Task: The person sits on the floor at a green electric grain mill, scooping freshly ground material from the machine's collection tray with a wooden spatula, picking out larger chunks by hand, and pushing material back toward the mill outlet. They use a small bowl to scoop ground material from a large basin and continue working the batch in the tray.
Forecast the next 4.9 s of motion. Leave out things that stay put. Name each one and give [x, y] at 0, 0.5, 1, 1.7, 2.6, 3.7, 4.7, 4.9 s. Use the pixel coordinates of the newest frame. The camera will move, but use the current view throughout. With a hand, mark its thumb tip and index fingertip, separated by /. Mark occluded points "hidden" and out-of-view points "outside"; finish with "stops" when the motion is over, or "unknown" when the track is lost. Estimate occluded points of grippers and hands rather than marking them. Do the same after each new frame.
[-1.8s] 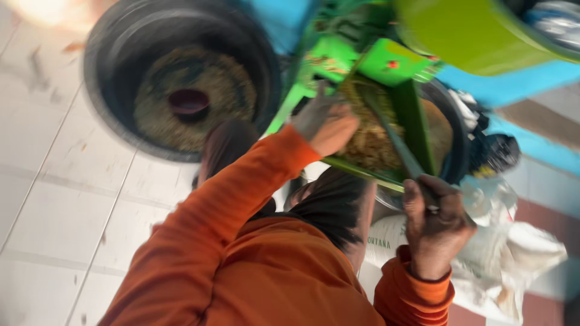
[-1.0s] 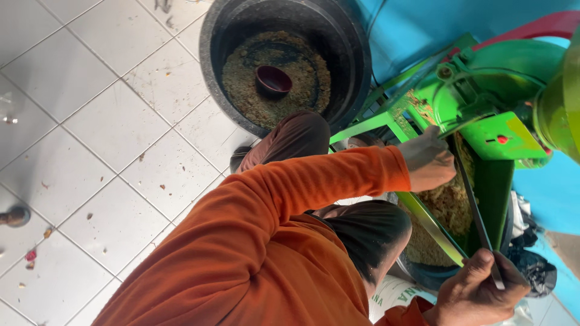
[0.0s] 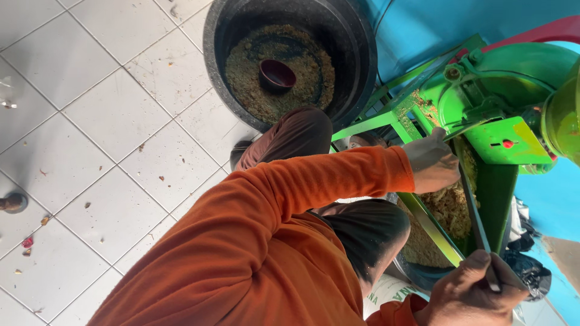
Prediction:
wooden spatula: [474, 213] [468, 197] [474, 212] [475, 210] [485, 235] [514, 265] [506, 222] [497, 220]
coarse lumpy grain meal: [450, 205] [448, 203] [450, 203] [450, 200] [455, 205] [442, 198] [452, 192] [445, 189]
left hand: [428, 168]/[423, 170] [424, 174]/[417, 172] [427, 175]/[420, 173] [425, 173]/[418, 171] [430, 185]/[428, 188] [434, 184]/[425, 174] [430, 162]/[420, 162] [415, 163]/[407, 163]
right hand: [479, 256]/[482, 263] [468, 245]/[472, 250] [480, 265]/[493, 269] [481, 266]/[490, 271] [500, 307]/[505, 308] [518, 321]/[532, 317] [483, 257]/[497, 264] [479, 254]/[493, 260]

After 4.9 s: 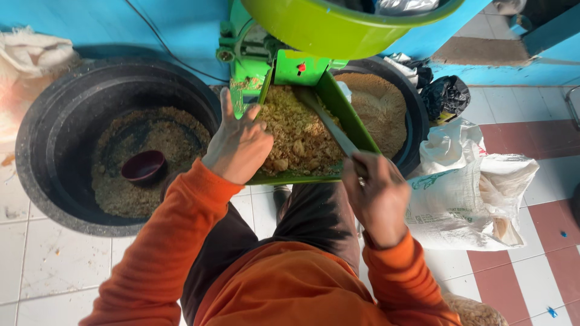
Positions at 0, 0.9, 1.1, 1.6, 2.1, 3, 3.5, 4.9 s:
wooden spatula: [333, 129] [319, 132] [330, 128] [379, 147] [351, 133] [328, 135] [358, 136] [329, 140]
left hand: [260, 143]/[256, 148] [257, 136]/[262, 127] [270, 114]/[275, 108] [289, 97]/[290, 100] [271, 107]/[269, 114] [270, 104]/[259, 113] [275, 136]/[256, 138] [262, 124]/[271, 116]
right hand: [349, 162]/[359, 156] [334, 163]/[344, 156] [357, 163]/[366, 156] [414, 187]/[426, 180] [368, 166]/[379, 157] [346, 168]/[355, 165] [374, 166]/[384, 159] [352, 171]/[359, 164]

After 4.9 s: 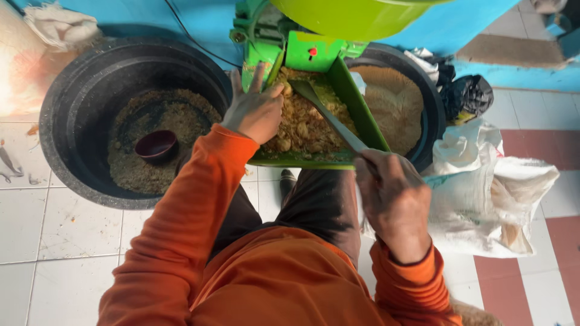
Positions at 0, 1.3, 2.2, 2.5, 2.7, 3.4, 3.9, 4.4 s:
wooden spatula: [333, 120] [320, 121] [361, 104] [365, 111] [369, 116] [378, 129] [342, 134] [315, 120]
coarse lumpy grain meal: [306, 120] [307, 120] [302, 121] [303, 121] [302, 121] [309, 118] [294, 123] [294, 123]
left hand: [272, 106]/[281, 99] [286, 111]/[275, 104] [281, 95]/[279, 87] [280, 90]/[281, 92] [280, 89]/[285, 93] [291, 47]/[282, 46] [299, 38]/[300, 38] [305, 35]/[306, 32]
right hand: [353, 153]/[361, 147] [327, 152]/[335, 146] [379, 141]/[387, 138] [379, 147]/[388, 143] [378, 144]/[387, 139] [398, 163]/[404, 153] [425, 171]/[418, 156] [309, 51]/[302, 63]

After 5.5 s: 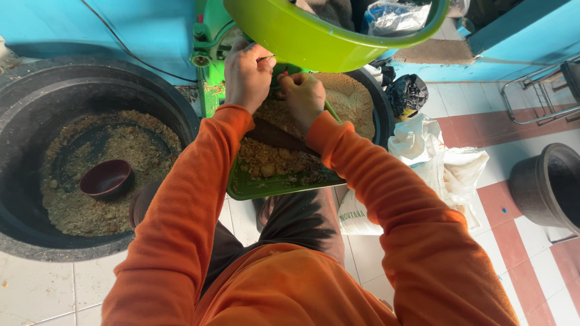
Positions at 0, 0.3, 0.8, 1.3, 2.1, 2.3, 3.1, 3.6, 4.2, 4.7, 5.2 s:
wooden spatula: [299, 145] [299, 145] [299, 145] [299, 145] [330, 154] [337, 133] [347, 138] [311, 134] [334, 135] [346, 132] [387, 149]
coarse lumpy grain meal: [274, 152] [274, 152] [274, 152] [274, 152] [274, 152] [295, 139] [301, 139] [294, 141] [296, 138] [299, 139] [301, 141]
left hand: [272, 56]/[273, 50] [273, 52]/[273, 44] [272, 53]/[273, 46] [274, 52]/[272, 50] [270, 144]/[262, 131] [267, 148]/[258, 133] [284, 149]/[253, 133] [283, 143]/[253, 141] [280, 149]/[259, 140] [288, 156]/[283, 134] [284, 163]/[284, 157]
right hand: [276, 67]/[281, 79] [276, 69]/[281, 69] [276, 59]/[281, 73] [276, 59]/[286, 72] [372, 184]/[367, 161] [375, 168]/[372, 154] [363, 162]/[364, 148] [335, 161]/[331, 151] [357, 168]/[356, 155] [373, 158]/[379, 150] [411, 168]/[443, 165]

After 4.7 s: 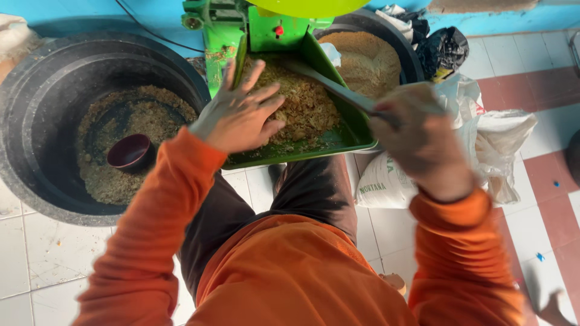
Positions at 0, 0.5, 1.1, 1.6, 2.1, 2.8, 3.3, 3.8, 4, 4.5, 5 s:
wooden spatula: [340, 90] [387, 105] [336, 89] [369, 95] [369, 103] [360, 109] [339, 91] [351, 96] [349, 91] [351, 111] [329, 103]
coarse lumpy grain meal: [295, 103] [295, 104] [292, 106] [294, 112] [298, 110] [285, 110] [289, 106] [291, 106] [291, 107] [281, 108] [277, 109]
left hand: [284, 123]/[280, 98] [280, 130]/[282, 124] [266, 116]/[271, 110] [276, 97]/[279, 92] [282, 99]/[277, 102] [269, 68]/[261, 73] [253, 92]/[263, 94] [245, 87]/[247, 91] [254, 88]/[261, 84] [256, 64]/[266, 62] [245, 76]/[252, 69]
right hand: [375, 120]/[381, 110] [418, 130]/[456, 124] [346, 125]/[362, 122] [378, 135]/[399, 134] [375, 137]/[396, 137] [356, 131]/[373, 131] [339, 131]/[350, 125] [357, 131]/[370, 128] [357, 125]/[370, 121] [367, 148]/[379, 142] [330, 144]/[343, 140]

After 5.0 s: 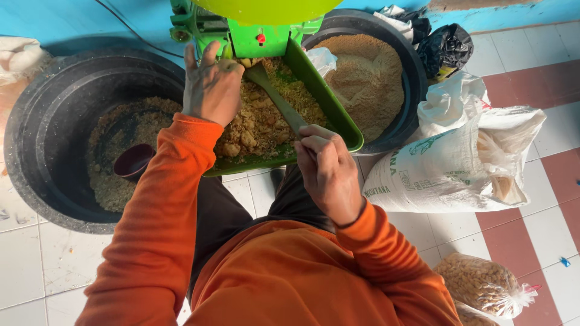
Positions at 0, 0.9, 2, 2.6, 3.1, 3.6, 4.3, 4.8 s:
wooden spatula: [283, 106] [280, 96] [301, 104] [297, 102] [312, 102] [304, 105] [293, 120] [270, 98]
coarse lumpy grain meal: [263, 114] [263, 115] [265, 112] [266, 113] [269, 111] [266, 107] [254, 104] [256, 108]
left hand: [230, 83]/[237, 76] [248, 91]/[249, 83] [229, 138]/[228, 145] [233, 135]/[228, 137] [244, 99]/[237, 101] [245, 117]/[239, 111] [246, 125]/[229, 123] [245, 125]/[232, 117]
right hand: [302, 147]/[313, 142] [296, 139]/[302, 133] [324, 140]/[331, 136] [326, 142]/[333, 135] [344, 141]/[351, 137] [324, 137]/[335, 136] [332, 149]/[344, 144] [286, 140]/[291, 132]

